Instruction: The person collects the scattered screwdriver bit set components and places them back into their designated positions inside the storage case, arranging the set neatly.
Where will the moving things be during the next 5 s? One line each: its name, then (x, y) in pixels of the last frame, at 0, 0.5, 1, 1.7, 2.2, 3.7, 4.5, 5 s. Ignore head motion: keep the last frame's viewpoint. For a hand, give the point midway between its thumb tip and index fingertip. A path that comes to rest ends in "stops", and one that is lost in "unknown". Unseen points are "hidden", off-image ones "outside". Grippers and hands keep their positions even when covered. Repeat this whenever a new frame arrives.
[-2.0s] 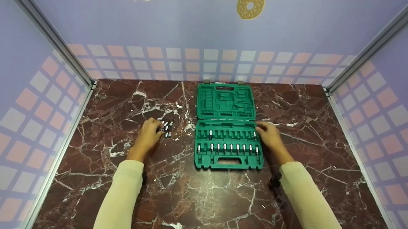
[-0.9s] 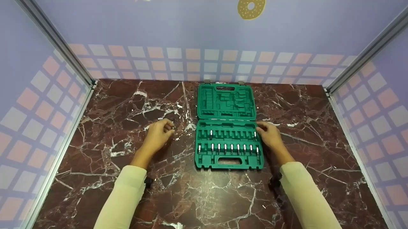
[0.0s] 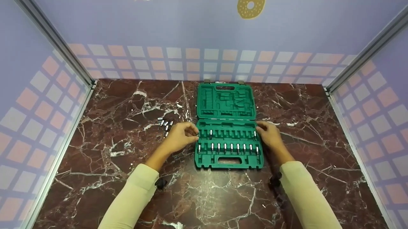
chrome screwdriver bit socket: (197, 135) (206, 142) (207, 147) stops
left hand: (196, 134) (206, 142) (205, 143) (206, 140) (203, 138) (166, 132) (162, 131) (166, 125)

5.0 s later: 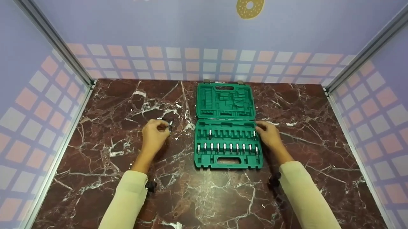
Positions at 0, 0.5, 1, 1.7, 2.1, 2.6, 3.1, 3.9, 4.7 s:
chrome screwdriver bit socket: (167, 128) (184, 125) (211, 126) (236, 125) (245, 127) (250, 131) (250, 133) stops
left hand: (166, 125) (184, 122) (210, 123) (237, 122) (244, 123) (249, 126) (249, 127) (247, 125) (224, 119)

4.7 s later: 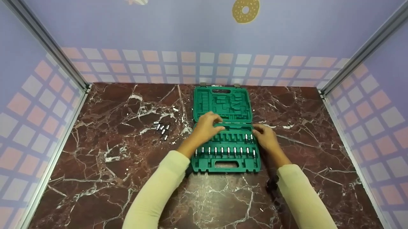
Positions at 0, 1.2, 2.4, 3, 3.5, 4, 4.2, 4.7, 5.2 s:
chrome screwdriver bit socket: (156, 123) hidden (156, 122) (161, 118) (179, 119) (201, 123) (211, 125) (229, 130) (240, 133)
left hand: (222, 123) (167, 120) (155, 119) (161, 116) (179, 116) (200, 119) (210, 122) (229, 128) (239, 130)

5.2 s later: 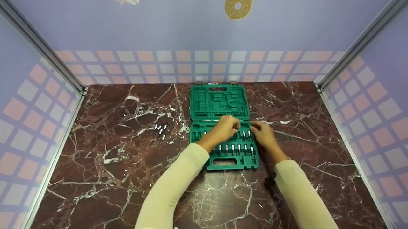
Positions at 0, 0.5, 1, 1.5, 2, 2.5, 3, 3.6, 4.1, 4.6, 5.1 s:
left hand: (236, 127) (238, 129) (237, 127) (238, 127) (232, 126) (215, 121) (191, 122) (158, 123) (153, 124) stops

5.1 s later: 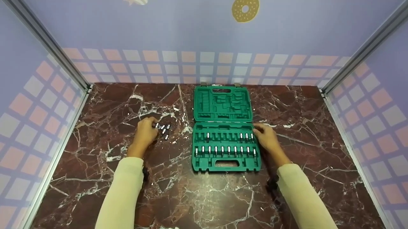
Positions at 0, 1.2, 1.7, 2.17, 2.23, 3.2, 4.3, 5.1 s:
chrome screwdriver bit socket: (157, 125) (184, 124) (201, 125) (222, 129) (223, 129) (236, 134) stops
left hand: (155, 123) (184, 123) (201, 123) (220, 127) (222, 128) (236, 131) (235, 129) (224, 125)

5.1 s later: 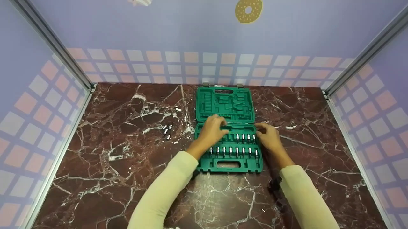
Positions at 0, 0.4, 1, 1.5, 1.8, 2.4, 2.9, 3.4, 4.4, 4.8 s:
chrome screwdriver bit socket: (168, 137) (168, 137) (168, 137) (168, 137) (168, 137) (168, 136) (172, 133) (182, 129) (220, 130) (229, 133)
left hand: (226, 126) (209, 122) (181, 126) (169, 132) (167, 134) (167, 134) (171, 130) (183, 126) (221, 127) (229, 131)

